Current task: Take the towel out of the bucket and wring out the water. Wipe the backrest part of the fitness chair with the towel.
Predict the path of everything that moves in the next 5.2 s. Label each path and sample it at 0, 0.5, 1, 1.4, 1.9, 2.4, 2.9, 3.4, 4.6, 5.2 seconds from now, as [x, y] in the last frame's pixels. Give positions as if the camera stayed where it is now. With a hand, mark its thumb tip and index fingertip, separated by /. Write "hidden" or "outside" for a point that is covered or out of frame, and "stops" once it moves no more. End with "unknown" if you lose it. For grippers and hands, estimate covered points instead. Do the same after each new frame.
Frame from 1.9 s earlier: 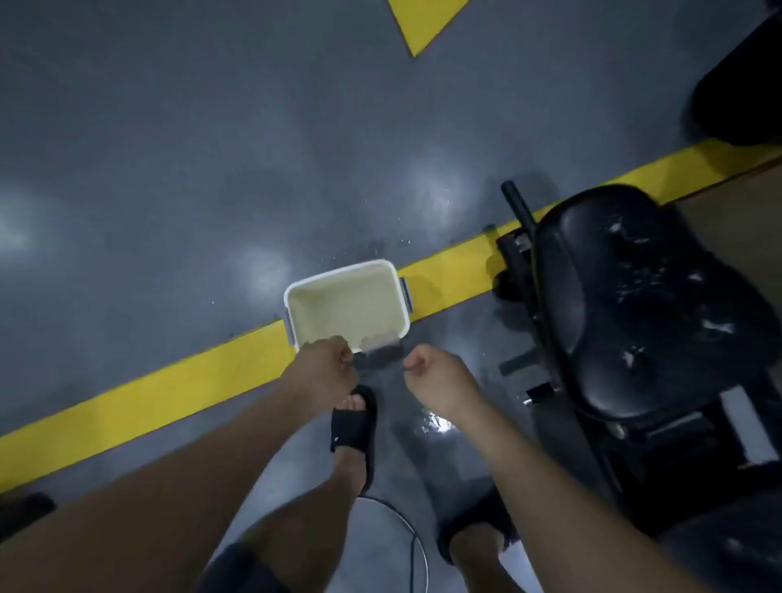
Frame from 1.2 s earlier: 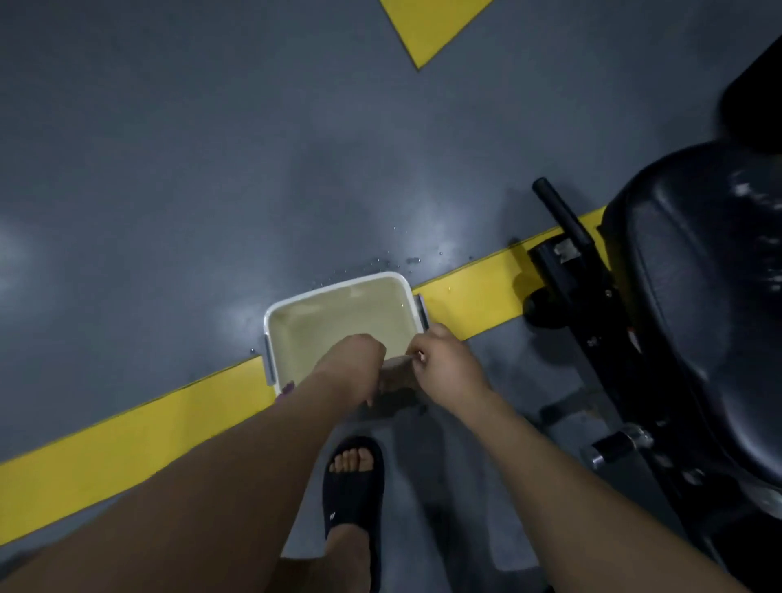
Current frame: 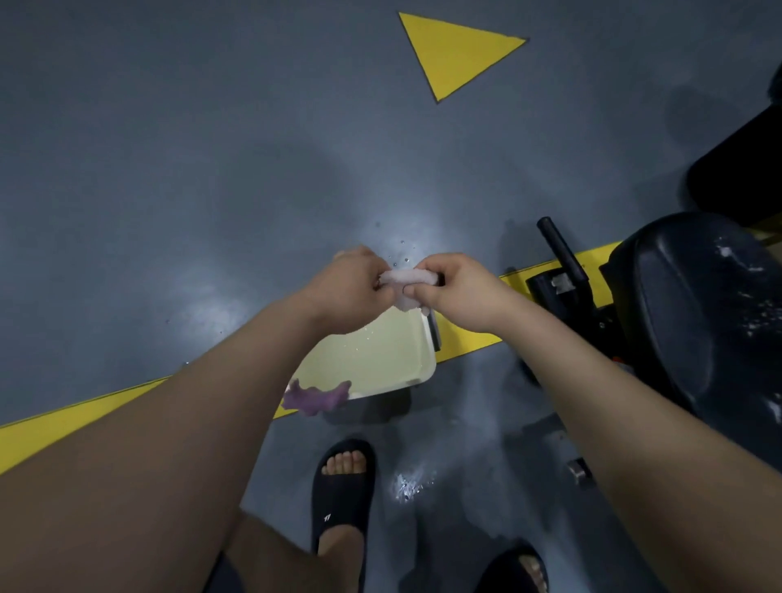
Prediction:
small pale pink towel: [407, 285] [391, 297] [375, 306] [376, 309] [380, 307] [379, 304] [380, 292] [387, 295] outside outside
left hand: [391, 287]/[384, 296] [374, 297]/[372, 289] [361, 334]/[357, 327] [361, 313]/[359, 291] [362, 315]/[352, 316] [369, 322]/[361, 329] [375, 327]/[365, 307] [373, 304]/[357, 297] outside outside
right hand: [407, 290]/[414, 295] [381, 332]/[387, 328] [400, 303]/[389, 294] [375, 329]/[389, 342] [392, 313]/[397, 308] [407, 296]/[398, 283] [411, 297]/[401, 282] [387, 310]/[388, 269] outside outside

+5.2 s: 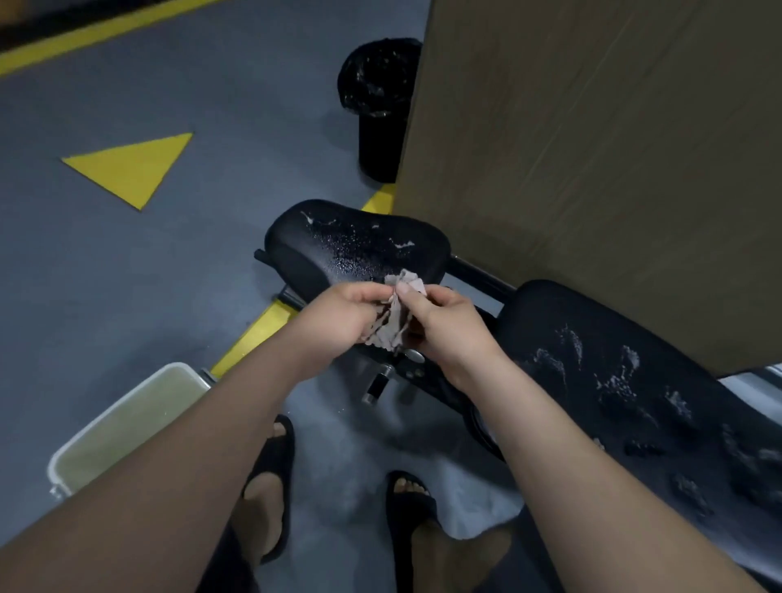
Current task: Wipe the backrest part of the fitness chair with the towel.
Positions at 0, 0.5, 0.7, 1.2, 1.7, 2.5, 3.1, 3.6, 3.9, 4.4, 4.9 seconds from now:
small pale pink towel: [396, 311] [399, 296] [379, 318] [379, 306] [372, 297] [355, 304] [350, 271] [329, 273] [312, 261] [309, 258] [294, 275]
left hand: [370, 323]/[403, 300] [334, 308]/[335, 297] [348, 316]/[343, 279] [354, 322]/[351, 268] [341, 316]/[338, 264] [340, 313]/[321, 253] [323, 309]/[310, 255] [307, 295]/[303, 268] [303, 302]/[302, 262] [302, 310]/[300, 267] [262, 298]/[260, 273]
right hand: [398, 284]/[393, 299] [402, 290]/[393, 281] [389, 337]/[378, 323] [404, 325]/[382, 302] [401, 316]/[376, 294] [381, 317]/[357, 299] [367, 292]/[348, 272] [352, 291]/[329, 274] [333, 275]/[313, 265] [329, 273]/[309, 262] [319, 289]/[298, 276]

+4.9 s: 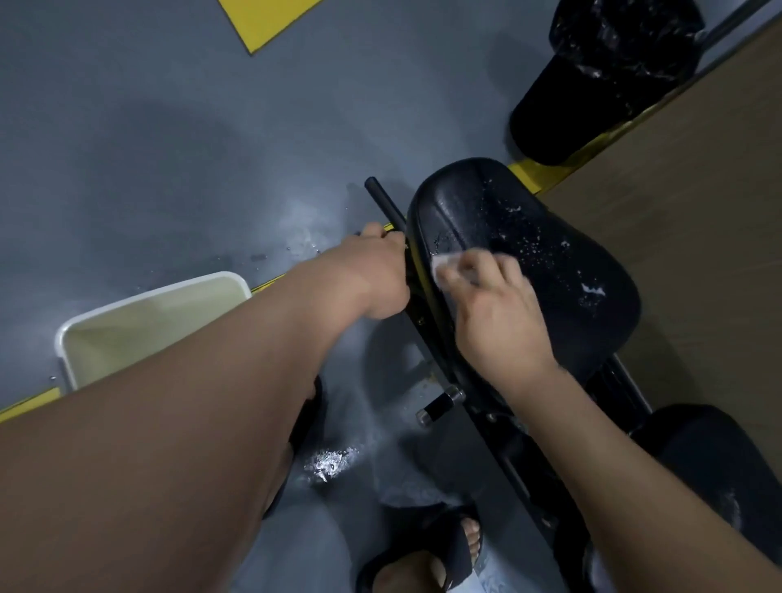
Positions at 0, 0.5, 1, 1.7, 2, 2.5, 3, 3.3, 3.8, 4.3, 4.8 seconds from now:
small pale pink towel: [445, 268] [463, 330] [511, 377] [552, 364] [581, 327] [569, 346] [575, 327] [598, 306] [595, 315] [644, 283] [609, 257]
left hand: [394, 281]/[398, 238] [434, 294]/[432, 230] [508, 331]/[458, 249] [519, 352]/[469, 240] [518, 351]/[486, 238] [521, 351]/[490, 234] [517, 353]/[493, 230] [517, 353]/[494, 230] [518, 353]/[496, 229] [540, 283]/[495, 246] [516, 293]/[494, 246]
right hand: [470, 304]/[448, 270] [488, 359]/[462, 329] [539, 403]/[515, 373] [565, 386]/[550, 362] [590, 348]/[580, 327] [581, 368]/[569, 344] [591, 350]/[578, 329] [612, 331]/[596, 311] [598, 334]/[590, 325] [655, 293]/[639, 287] [622, 276]/[600, 260]

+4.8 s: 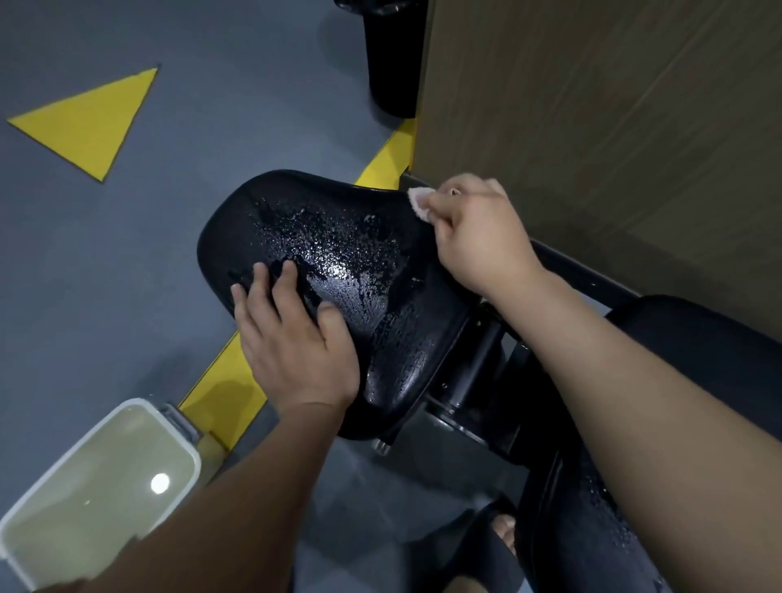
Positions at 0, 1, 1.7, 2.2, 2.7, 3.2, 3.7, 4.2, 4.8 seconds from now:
small pale pink towel: [422, 203] [361, 188] [357, 199] [370, 219] [378, 246] [381, 295] [406, 292] [420, 279] [418, 266]
right hand: [443, 216]/[421, 209] [356, 184]/[359, 193] [366, 195]/[347, 191] [400, 223]/[365, 222] [397, 266]/[386, 264] [397, 303]/[377, 294] [424, 298]/[401, 294] [447, 295]/[423, 285] [452, 279]/[429, 273]

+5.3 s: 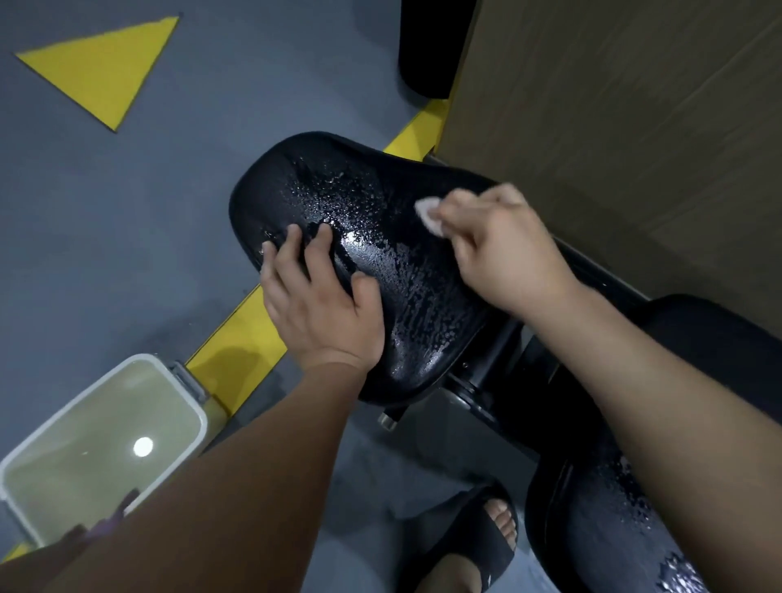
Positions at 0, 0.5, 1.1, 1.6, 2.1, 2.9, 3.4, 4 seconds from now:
small pale pink towel: [430, 215] [421, 242] [399, 189] [364, 221] [345, 226] [311, 202] [308, 162] [279, 145]
left hand: [352, 274]/[320, 233] [302, 242]/[286, 230] [274, 208]/[257, 172] stops
right hand: [463, 228]/[434, 220] [455, 263]/[425, 248] [426, 210]/[399, 198] [403, 246]/[373, 229] [386, 246]/[353, 230] [350, 216]/[318, 210] [340, 175]/[313, 161] [302, 158]/[275, 144]

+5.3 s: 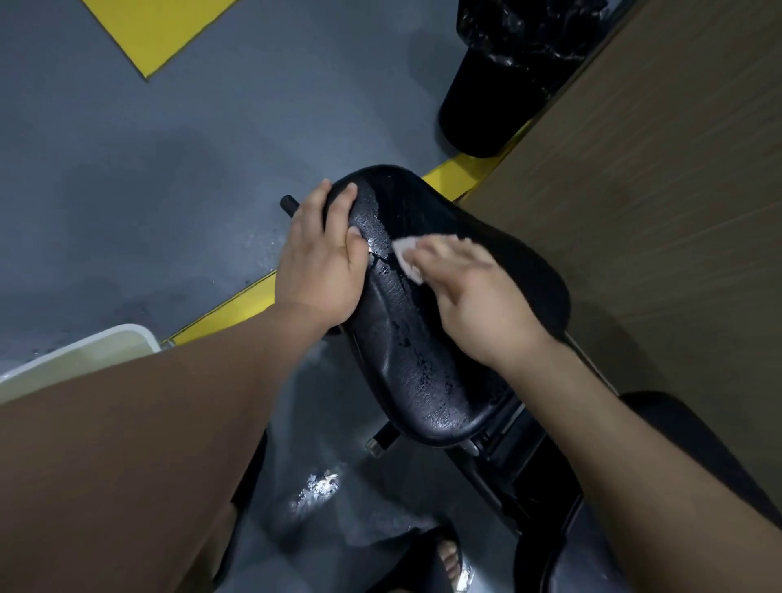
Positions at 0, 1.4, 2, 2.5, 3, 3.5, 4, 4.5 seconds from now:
small pale pink towel: [409, 257] [374, 189] [352, 186] [319, 218] [378, 250] [360, 258] [378, 246] [387, 260]
left hand: [353, 227]/[346, 188] [349, 299]/[309, 201] [350, 301]/[309, 199] [275, 244]/[273, 203] [355, 267]/[365, 251] [343, 280]/[364, 237] [377, 271]/[388, 237] [335, 278]/[382, 268]
right hand: [443, 282]/[416, 265] [402, 221]/[371, 187] [383, 208]/[353, 186] [367, 264]/[324, 216] [425, 322]/[443, 280] [427, 320]/[446, 279] [434, 323]/[451, 282] [434, 324]/[449, 283]

